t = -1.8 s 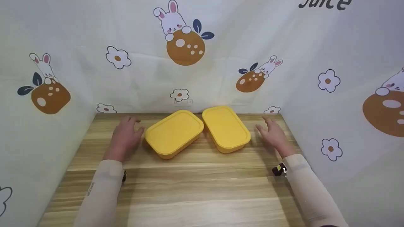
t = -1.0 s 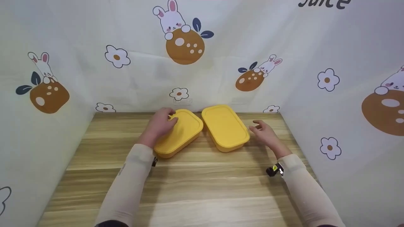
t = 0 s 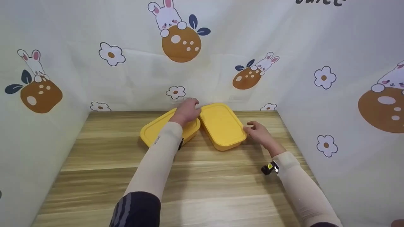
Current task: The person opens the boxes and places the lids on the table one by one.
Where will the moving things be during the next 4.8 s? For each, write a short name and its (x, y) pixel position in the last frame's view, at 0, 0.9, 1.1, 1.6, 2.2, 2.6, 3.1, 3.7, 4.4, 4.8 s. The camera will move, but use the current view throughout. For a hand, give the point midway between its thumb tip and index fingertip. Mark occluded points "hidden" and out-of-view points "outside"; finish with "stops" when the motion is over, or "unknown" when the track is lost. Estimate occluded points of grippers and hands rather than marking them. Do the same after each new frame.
yellow plastic box base: (223, 134) (223, 134) (223, 134) (222, 134) (222, 134) (223, 133) (224, 134) (225, 139) (222, 149) (221, 152)
yellow plastic lid: (223, 124) (223, 124) (223, 124) (223, 124) (223, 124) (224, 123) (225, 125) (226, 131) (222, 140) (221, 144)
left hand: (197, 108) (201, 108) (201, 109) (201, 110) (200, 111) (203, 108) (204, 108) (205, 112) (204, 119) (203, 122)
right hand: (243, 127) (241, 129) (240, 129) (239, 129) (238, 130) (240, 130) (240, 132) (241, 137) (238, 147) (237, 152)

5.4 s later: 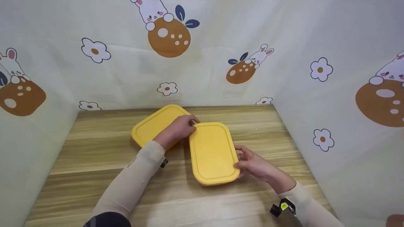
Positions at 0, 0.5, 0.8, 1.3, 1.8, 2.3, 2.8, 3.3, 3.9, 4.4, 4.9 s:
left hand: (195, 128) (196, 131) (197, 132) (196, 131) (195, 132) (199, 139) (204, 164) stops
right hand: (229, 159) (230, 163) (230, 164) (229, 164) (229, 164) (229, 164) (231, 158) (230, 152) (228, 142) (225, 134) (216, 133)

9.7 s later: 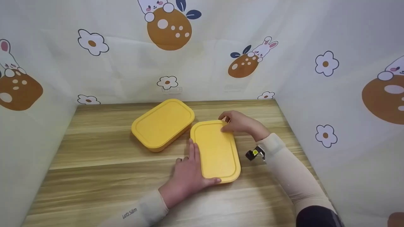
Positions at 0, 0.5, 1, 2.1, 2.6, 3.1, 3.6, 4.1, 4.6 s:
yellow plastic lid: (215, 151) (215, 150) (215, 150) (215, 150) (217, 148) (226, 141) (229, 137) (233, 128) (242, 121)
right hand: (218, 128) (223, 129) (225, 131) (224, 131) (226, 128) (238, 123) (243, 121) (251, 115) (261, 110)

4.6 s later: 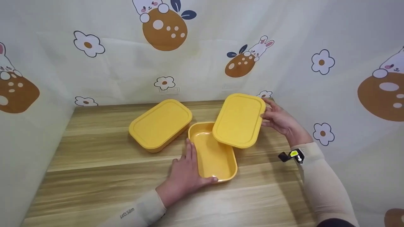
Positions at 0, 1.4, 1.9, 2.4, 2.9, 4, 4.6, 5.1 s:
yellow plastic lid: (239, 120) (258, 121) (264, 120) (267, 119) (268, 117) (274, 116) stops
right hand: (258, 109) (272, 101) (271, 98) (271, 98) (269, 96) (266, 96) (264, 97) (258, 98)

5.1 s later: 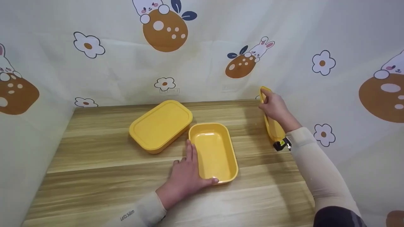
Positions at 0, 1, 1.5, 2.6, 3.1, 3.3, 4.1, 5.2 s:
yellow plastic lid: (273, 117) (262, 117) stops
right hand: (259, 99) (247, 103) (242, 108) (238, 110) (238, 113) (239, 114) (239, 112) (232, 122)

